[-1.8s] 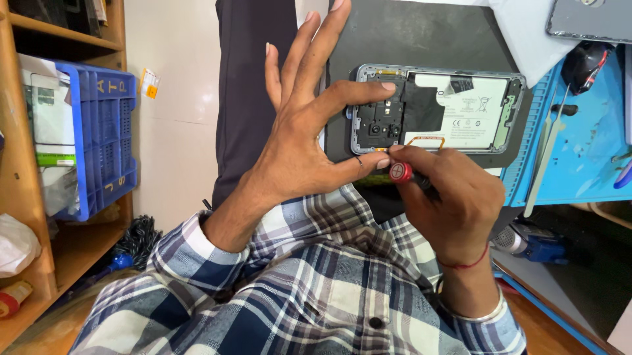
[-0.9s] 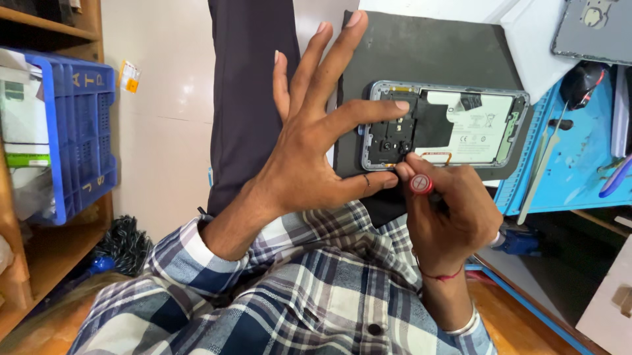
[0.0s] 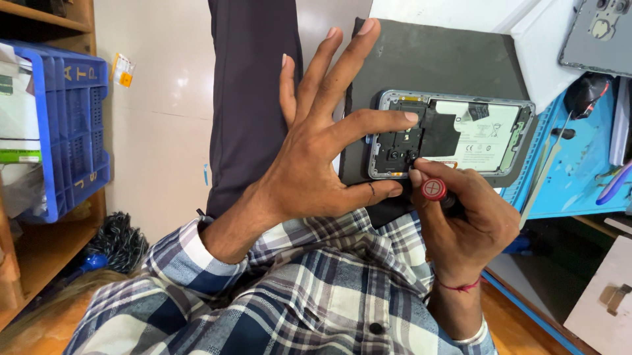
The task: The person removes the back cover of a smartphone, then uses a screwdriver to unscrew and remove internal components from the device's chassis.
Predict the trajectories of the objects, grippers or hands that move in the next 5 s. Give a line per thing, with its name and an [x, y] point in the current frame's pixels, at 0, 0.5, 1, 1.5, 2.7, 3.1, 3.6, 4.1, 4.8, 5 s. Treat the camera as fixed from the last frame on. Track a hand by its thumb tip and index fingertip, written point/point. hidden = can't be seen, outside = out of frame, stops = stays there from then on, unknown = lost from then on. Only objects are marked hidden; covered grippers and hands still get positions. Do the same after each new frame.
grey precision screwdriver with red cap: [440, 194] [455, 184] [453, 179] [452, 181] [527, 152] [512, 157] [511, 160] [506, 187] [495, 204] [494, 206]
right hand: [417, 169]/[427, 162] [425, 175]/[431, 163] [421, 170]/[431, 159] [423, 176]/[431, 164] [468, 160]/[629, 185] [452, 160]/[608, 184] [448, 167]/[616, 190] [443, 174]/[618, 229] [437, 185]/[598, 255] [435, 186]/[597, 255]

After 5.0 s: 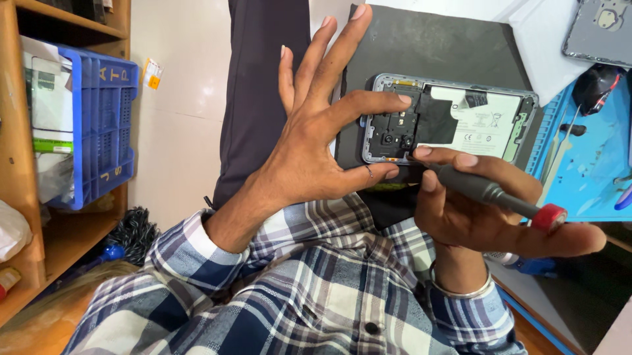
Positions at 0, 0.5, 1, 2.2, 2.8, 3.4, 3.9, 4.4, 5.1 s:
grey precision screwdriver with red cap: [484, 190] [484, 178] [479, 180] [468, 173] [467, 177] [467, 161] [503, 190] [491, 160] [621, 205]
right hand: [428, 174]/[583, 233] [431, 161]/[570, 214] [432, 172]/[554, 210] [426, 179]/[510, 165] [433, 180]/[509, 166] [443, 164]/[512, 145] [439, 181]/[490, 167] [448, 170]/[508, 138] [600, 199]/[626, 180]

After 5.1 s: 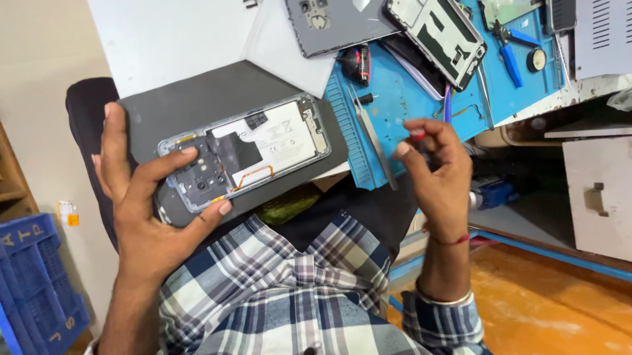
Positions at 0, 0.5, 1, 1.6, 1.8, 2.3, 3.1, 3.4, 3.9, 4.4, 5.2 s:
grey precision screwdriver with red cap: [421, 141] [431, 139] [434, 126] [451, 116] [448, 119] [439, 133] [231, 186] [228, 179] [219, 193] [209, 204] [218, 194]
left hand: [226, 204]/[194, 161] [223, 199]/[186, 162] [225, 216]/[195, 161] [191, 217]/[165, 176] [212, 225]/[183, 179] [222, 249]/[203, 186] [204, 221]/[177, 175] [198, 220]/[174, 177] [203, 219]/[181, 182] [210, 218]/[183, 181] [211, 214]/[186, 179]
right hand: [404, 144]/[414, 120] [420, 128]/[418, 115] [427, 126]/[421, 128] [443, 118]/[444, 116] [439, 117]/[441, 117] [422, 134]/[425, 139] [207, 174]/[206, 168] [205, 167]/[208, 164] [203, 177]/[192, 171] [200, 182]/[181, 171] [203, 181]/[193, 173]

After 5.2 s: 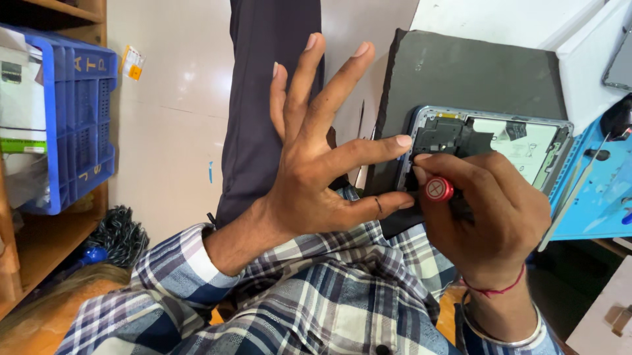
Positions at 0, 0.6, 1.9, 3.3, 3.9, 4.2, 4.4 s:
grey precision screwdriver with red cap: [443, 193] [429, 195] [559, 250] [511, 174] [481, 196] [480, 186] [473, 187]
left hand: [410, 204]/[405, 154] [410, 205]/[404, 154] [411, 192]/[399, 155] [405, 195]/[396, 154] stops
right hand: [423, 166]/[431, 157] [422, 177]/[423, 157] [585, 268]/[622, 253] [447, 159]/[535, 158] [436, 174]/[585, 254] [452, 176]/[583, 206] [451, 184]/[564, 197]

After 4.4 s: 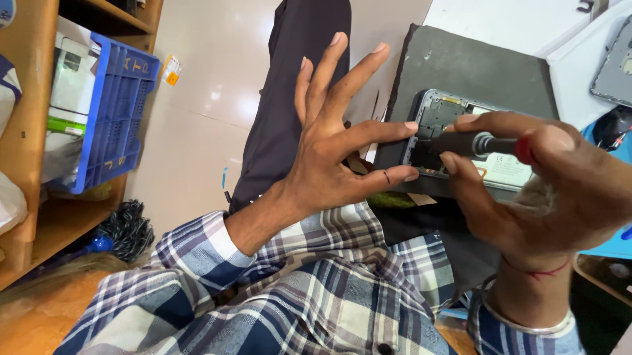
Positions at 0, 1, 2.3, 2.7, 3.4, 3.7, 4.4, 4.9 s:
grey precision screwdriver with red cap: [476, 145] [565, 148] [593, 145] [589, 143] [551, 120] [548, 125] [510, 127] [508, 110]
left hand: [413, 176]/[410, 139] [413, 141]/[408, 134] [429, 121]/[435, 95] [431, 115]/[440, 96] [425, 187]/[442, 120] [419, 191]/[438, 122] [411, 187]/[430, 120] [411, 189]/[424, 116]
right hand: [457, 158]/[547, 121] [502, 152]/outside [512, 155]/outside [508, 151]/outside [489, 140]/outside [482, 142]/outside [460, 142]/[597, 144] [466, 120]/[536, 75]

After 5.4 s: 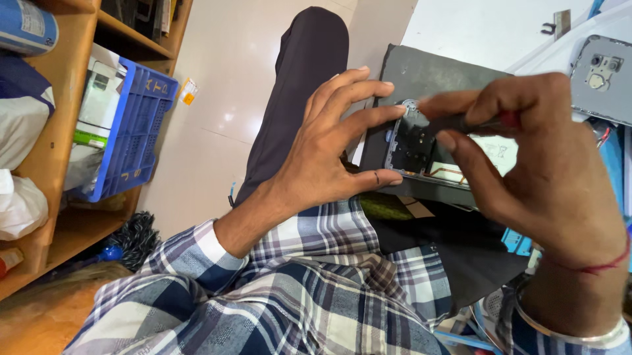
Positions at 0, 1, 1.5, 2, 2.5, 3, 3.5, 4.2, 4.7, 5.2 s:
grey precision screwdriver with red cap: [464, 122] [477, 119] [480, 135] [472, 131] [475, 115] [471, 112] [467, 108] [469, 97] [466, 91] [462, 91]
left hand: [397, 187]/[400, 120] [398, 185]/[400, 113] [395, 185]/[399, 115] [398, 178]/[396, 114] [396, 179]/[391, 121] [401, 177]/[392, 140] [404, 172]/[396, 143] [402, 179]/[394, 136] [405, 173]/[404, 137] [411, 168]/[404, 143]
right hand: [440, 130]/[499, 102] [430, 123]/[504, 87] [451, 141]/[518, 115] [425, 133]/[461, 109] [424, 133]/[453, 101] [420, 137]/[450, 108] [415, 135]/[448, 116] [416, 135]/[438, 109] [422, 134]/[446, 109] [419, 135]/[448, 111]

